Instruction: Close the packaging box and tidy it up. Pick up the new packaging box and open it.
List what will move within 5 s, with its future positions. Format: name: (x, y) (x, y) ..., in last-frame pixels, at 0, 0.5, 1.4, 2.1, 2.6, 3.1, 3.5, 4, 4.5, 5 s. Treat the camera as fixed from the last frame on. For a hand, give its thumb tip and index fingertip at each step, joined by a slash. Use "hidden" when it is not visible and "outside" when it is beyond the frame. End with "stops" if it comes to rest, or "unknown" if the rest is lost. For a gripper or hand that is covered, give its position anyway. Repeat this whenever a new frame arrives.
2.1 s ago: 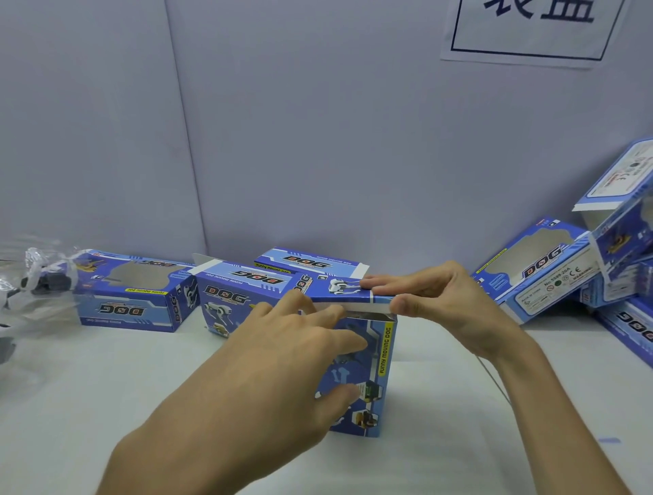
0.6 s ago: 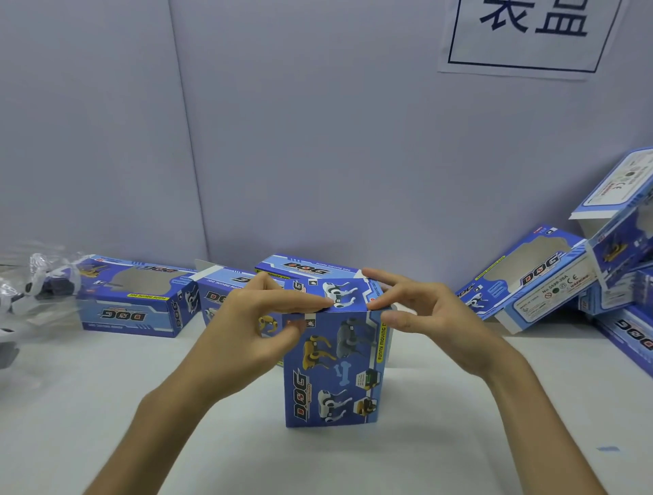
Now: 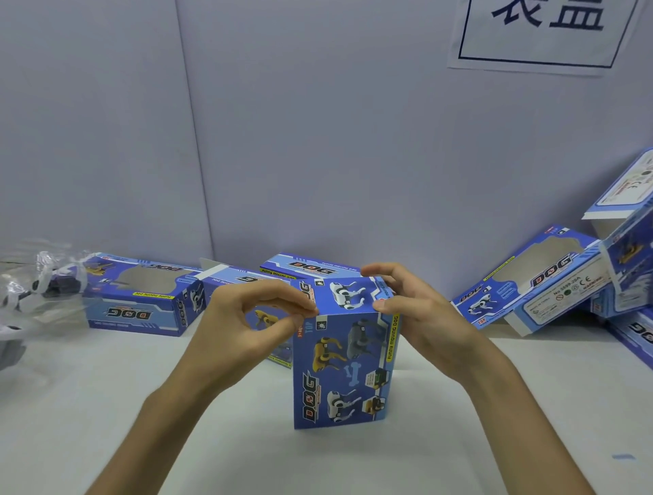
blue DOG toy box: (344, 357) (342, 354) (372, 204) (331, 269) (402, 289) hidden hidden hidden hidden hidden
blue DOG toy box: (306, 270) (306, 270) (306, 270) (306, 270) (306, 270) (306, 270) (341, 305) (405, 269) (314, 267) (357, 265)
blue DOG toy box: (240, 286) (240, 286) (240, 286) (240, 286) (240, 286) (240, 286) (270, 313) (269, 300) (282, 321) (282, 321)
left hand: (301, 313)/(315, 307) (333, 343)/(311, 276) (362, 299)/(341, 268) (270, 260)/(280, 249) (289, 286)/(282, 257) (297, 337)/(285, 294) (296, 337)/(284, 289) (307, 342)/(273, 278) (296, 271)/(283, 278) (288, 273)/(290, 278)
right hand: (373, 300)/(359, 272) (375, 300)/(364, 280) (372, 245)/(386, 217) (399, 244)/(379, 226) (479, 283)/(462, 272) outside (378, 325)/(385, 305) (421, 242)/(415, 249) (353, 228)/(356, 235) (396, 256)/(411, 262)

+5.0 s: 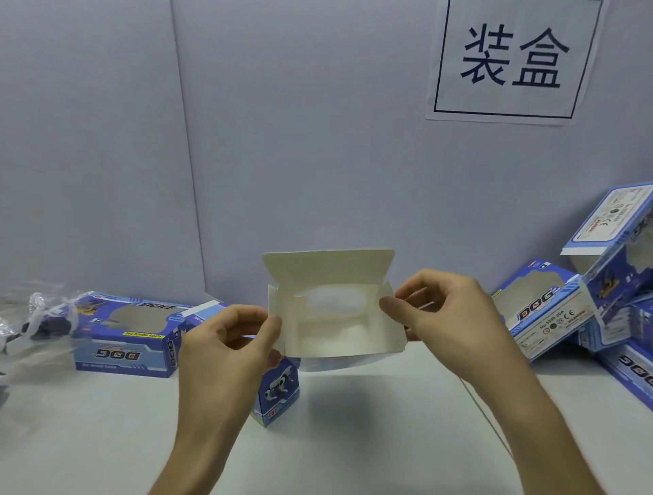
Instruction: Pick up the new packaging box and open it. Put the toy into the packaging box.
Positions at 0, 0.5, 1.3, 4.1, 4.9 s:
blue DOG toy box: (335, 316) (346, 338) (324, 367) (166, 245) (144, 243)
robot dog toy in clear plastic tray: hidden hidden outside (315, 232) (290, 233)
left hand: (275, 317)/(277, 321) (276, 319)/(285, 309) (328, 375)/(298, 299) (187, 291)/(125, 215) (177, 304)/(153, 229)
right hand: (379, 298)/(393, 304) (410, 288)/(388, 291) (404, 286)/(386, 286) (393, 299)/(408, 245) (364, 289)/(376, 247)

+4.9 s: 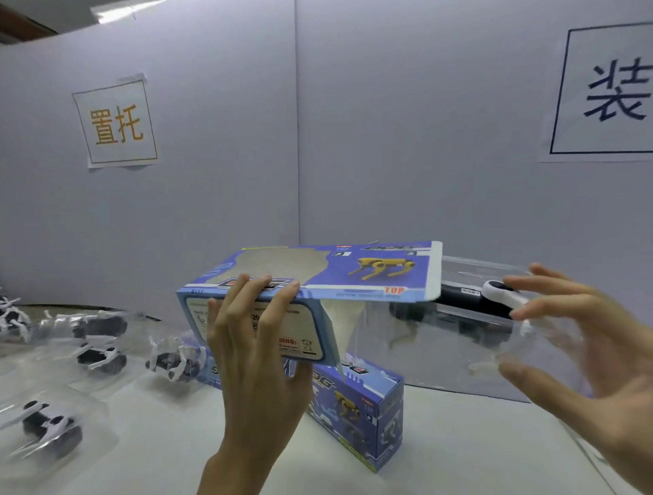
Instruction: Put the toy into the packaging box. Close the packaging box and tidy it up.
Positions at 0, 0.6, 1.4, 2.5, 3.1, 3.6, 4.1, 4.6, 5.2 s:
blue DOG toy box: (296, 296) (288, 314) (306, 325) (350, 366) (432, 490) outside outside outside (451, 494)
robot dog toy in clear plastic tray: (459, 311) (440, 322) (437, 347) (409, 308) (428, 426) (407, 432) (417, 424) (448, 440) (433, 426)
left hand: (298, 345)/(293, 280) (295, 347)/(275, 273) (318, 376)/(318, 288) (358, 368)/(328, 273) outside/(391, 439) (370, 477)/(354, 434) (392, 420)/(400, 415) (472, 460)/(447, 391) outside/(453, 405)
right hand: (504, 360)/(517, 315) (490, 371)/(503, 313) (477, 358)/(490, 317) (528, 316)/(511, 278) (565, 307)/(547, 306) (419, 436)/(377, 393) (427, 443)/(371, 399) (458, 392)/(447, 381) (445, 416)/(444, 353)

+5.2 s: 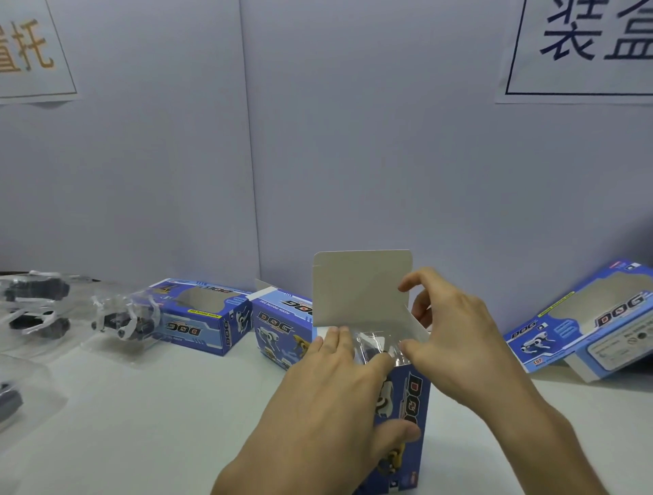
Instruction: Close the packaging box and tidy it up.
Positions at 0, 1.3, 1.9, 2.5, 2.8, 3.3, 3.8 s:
blue DOG toy box: (396, 408) (389, 400) (395, 398) (394, 400) (397, 401) (412, 413) (434, 420)
robot dog toy in clear plastic tray: (377, 347) (381, 344) (384, 351) (382, 350) (385, 352) (394, 364) (412, 368)
left hand: (421, 417)/(401, 333) (428, 399)/(438, 332) (433, 409)/(446, 354) (433, 415)/(443, 354) (436, 420)/(445, 357) (448, 440)/(458, 366) (472, 456)/(487, 379)
right hand: (394, 344)/(395, 288) (405, 345)/(388, 312) (406, 262)/(397, 278) (389, 264)/(370, 279) (381, 272)/(379, 271) (361, 276)/(400, 292) (405, 283)/(412, 316)

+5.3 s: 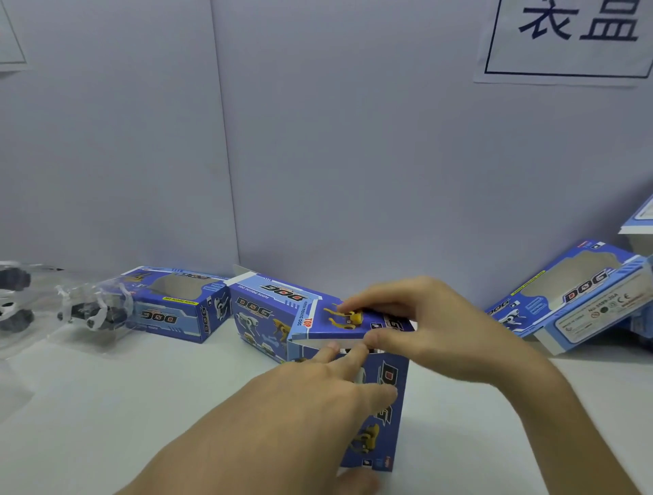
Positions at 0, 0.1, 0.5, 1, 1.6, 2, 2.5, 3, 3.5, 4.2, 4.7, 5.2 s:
blue DOG toy box: (367, 378) (369, 377) (362, 393) (348, 388) (359, 353) (361, 357) (342, 354) (330, 356) (325, 358) stops
right hand: (360, 333)/(335, 316) (363, 333)/(369, 324) (364, 344)/(374, 342) (387, 342)/(366, 321) (390, 308)/(384, 289) (348, 303)/(367, 307) (345, 327)/(308, 284) (347, 310)/(332, 291) (331, 314)/(317, 294) (331, 305)/(330, 304) (330, 308)/(325, 310) (330, 310)/(325, 306)

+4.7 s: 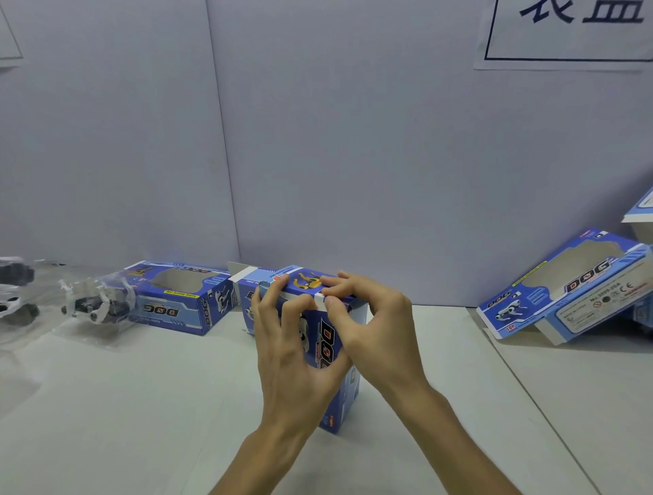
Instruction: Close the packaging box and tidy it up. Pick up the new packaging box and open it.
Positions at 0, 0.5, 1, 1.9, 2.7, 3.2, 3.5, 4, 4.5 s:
blue DOG toy box: (321, 347) (320, 344) (318, 344) (322, 358) (344, 360) (367, 357) (446, 449) outside hidden
left hand: (351, 334)/(316, 297) (350, 334)/(320, 296) (337, 329)/(310, 285) (291, 301)/(286, 298) (326, 303)/(325, 294) (369, 344)/(325, 275) outside/(437, 396) outside outside
right hand: (327, 298)/(322, 301) (327, 300)/(322, 296) (325, 318)/(318, 289) (359, 299)/(348, 284) (393, 289)/(380, 276) (433, 307)/(417, 304) (501, 360)/(454, 406) outside outside/(555, 478)

